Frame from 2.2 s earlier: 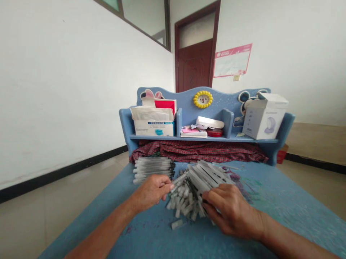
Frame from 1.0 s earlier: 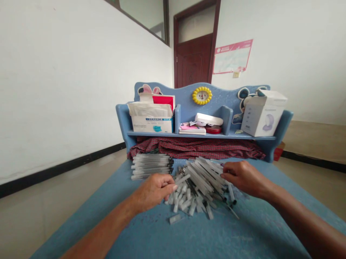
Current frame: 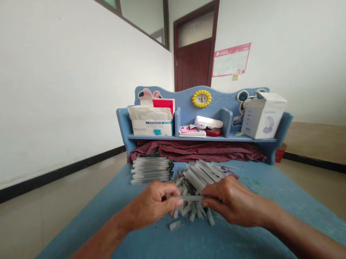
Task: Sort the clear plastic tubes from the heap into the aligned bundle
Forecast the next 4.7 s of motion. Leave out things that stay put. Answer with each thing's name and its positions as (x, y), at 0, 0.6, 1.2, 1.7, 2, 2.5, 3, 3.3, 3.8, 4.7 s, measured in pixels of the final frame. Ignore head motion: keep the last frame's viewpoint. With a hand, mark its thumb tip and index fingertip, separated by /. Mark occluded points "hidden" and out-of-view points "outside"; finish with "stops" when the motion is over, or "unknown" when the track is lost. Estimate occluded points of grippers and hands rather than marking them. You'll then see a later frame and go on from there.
clear plastic pen tube: (191, 198) (240, 177) (202, 172) hidden hidden hidden hidden hidden hidden hidden
clear plastic pen tube: hidden hidden hidden hidden hidden hidden (172, 186) (183, 190) (197, 192) (197, 191)
clear pen tube with black tip: hidden hidden hidden hidden hidden hidden (125, 190) (117, 228) stops
left hand: (183, 202)/(175, 212) (169, 194)/(161, 204) (187, 200)/(187, 198) (175, 191)/(175, 193) (148, 182)/(150, 183) (146, 189)/(149, 189) (161, 195)/(161, 195) (176, 201)/(176, 203) (188, 198)/(192, 199) (188, 197)/(190, 199)
right hand: (206, 203)/(216, 211) (251, 185)/(257, 197) (204, 176)/(210, 179) (216, 179)/(219, 184) (218, 180)/(219, 186) (218, 183)/(219, 190) (213, 185)/(214, 194) (208, 193)/(211, 201) (209, 190)/(216, 202) (211, 191)/(214, 197)

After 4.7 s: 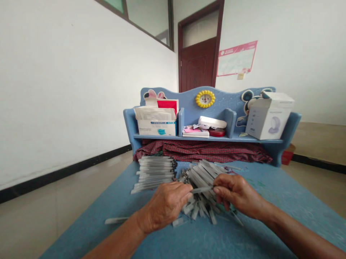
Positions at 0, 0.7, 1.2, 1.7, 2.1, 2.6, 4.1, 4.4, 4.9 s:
clear plastic pen tube: (199, 190) (200, 189) (199, 190) (199, 192) (196, 188) (180, 175) (187, 182) (199, 195) (199, 205)
thin black pen refill: hidden hidden hidden hidden (221, 174) (211, 173) hidden hidden hidden
left hand: (190, 195)/(192, 197) (191, 195)/(192, 195) (192, 195)/(192, 200) (192, 196)/(187, 210) (190, 192)/(187, 205) (178, 178)/(173, 189) (184, 185)/(181, 195) (194, 200)/(191, 211) (191, 207)/(184, 218)
right hand: (213, 190)/(216, 196) (210, 190)/(213, 191) (213, 191)/(214, 192) (218, 187)/(220, 184) (223, 181)/(225, 177) (227, 179)/(222, 180) (231, 187)/(235, 194) (213, 201)/(211, 196) (216, 212)/(221, 216)

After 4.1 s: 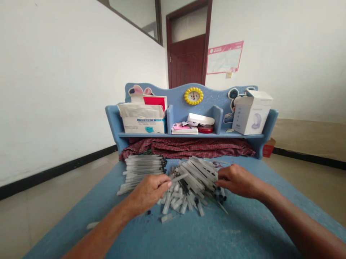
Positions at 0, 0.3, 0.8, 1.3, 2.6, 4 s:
clear plastic pen tube: (175, 180) (187, 192) (186, 201) (233, 183) hidden hidden
left hand: (172, 184)/(170, 194) (181, 197)/(179, 208) (178, 204)/(171, 215) (146, 209)/(138, 225) (135, 194)/(138, 196) (172, 190)/(175, 196)
right hand: (217, 182)/(222, 187) (200, 196)/(198, 191) (202, 206)/(207, 209) (238, 193)/(244, 201) (204, 174)/(208, 180) (194, 181)/(199, 186)

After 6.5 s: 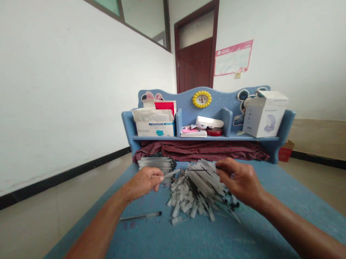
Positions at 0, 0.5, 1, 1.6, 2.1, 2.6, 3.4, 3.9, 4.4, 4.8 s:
clear pen tube with black tip: (135, 217) (135, 217) (135, 217) (135, 217) (135, 217) (135, 217) (135, 217) (149, 212) (196, 177) (191, 177)
clear plastic pen tube: (168, 176) (177, 181) (179, 182) (195, 199) (248, 238) (232, 189) hidden hidden hidden hidden
left hand: (165, 179)/(162, 185) (173, 184)/(172, 190) (176, 186)/(174, 192) (191, 207)/(195, 211) unknown
right hand: (218, 171)/(216, 169) (208, 195)/(203, 196) (234, 198)/(233, 202) (203, 203)/(208, 208) outside (242, 199)/(247, 205) (212, 173)/(220, 179) (210, 173)/(217, 181) (204, 170)/(212, 183) (205, 172)/(212, 181)

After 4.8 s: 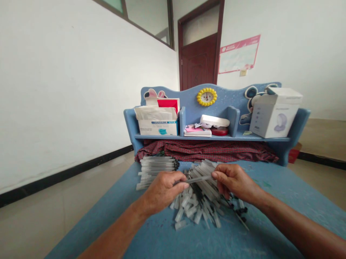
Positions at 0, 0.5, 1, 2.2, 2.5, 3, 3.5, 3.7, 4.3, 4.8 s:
clear pen tube with black tip: (196, 180) (200, 180) (198, 180) (200, 182) (199, 181) (189, 176) (180, 173) (182, 175) (186, 177) (187, 179)
thin black pen refill: hidden hidden hidden hidden hidden (222, 162) (200, 178) hidden hidden hidden
left hand: (187, 185)/(186, 190) (189, 183)/(184, 194) (189, 183)/(186, 192) (191, 184)/(186, 197) (190, 183)/(187, 196) (181, 181)/(176, 188) (176, 176)/(170, 182) (178, 179)/(174, 185) (179, 181)/(177, 187) (183, 183)/(179, 189)
right hand: (210, 174)/(218, 183) (215, 173)/(222, 184) (214, 173)/(219, 182) (214, 176)/(219, 181) (218, 176)/(220, 173) (222, 165)/(226, 162) (218, 185)/(213, 191) (212, 199)/(210, 208) (239, 189)/(236, 192) (243, 195)/(236, 194)

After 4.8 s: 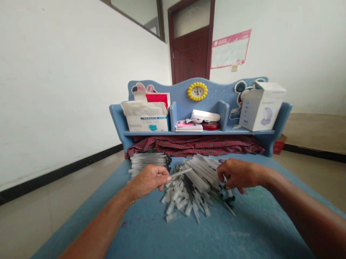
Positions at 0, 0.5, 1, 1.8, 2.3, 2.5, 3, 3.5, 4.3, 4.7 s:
clear pen tube with black tip: (177, 174) (191, 186) (189, 182) (215, 166) (206, 162) (208, 162) hidden hidden hidden hidden
left hand: (173, 178)/(169, 184) (185, 189)/(184, 193) (180, 183)/(175, 197) (173, 191)/(166, 200) (183, 188)/(178, 190) (179, 182)/(175, 188) (146, 175)/(144, 178) (142, 190)/(145, 191) (175, 186)/(176, 188) (178, 185)/(180, 189)
right hand: (231, 186)/(224, 186) (202, 183)/(204, 183) (203, 184)/(208, 188) (225, 166)/(230, 174) (210, 164)/(217, 170) (213, 163)/(219, 171) (216, 161)/(225, 170) (217, 159)/(225, 167) (200, 166)/(209, 178) (198, 166)/(205, 180)

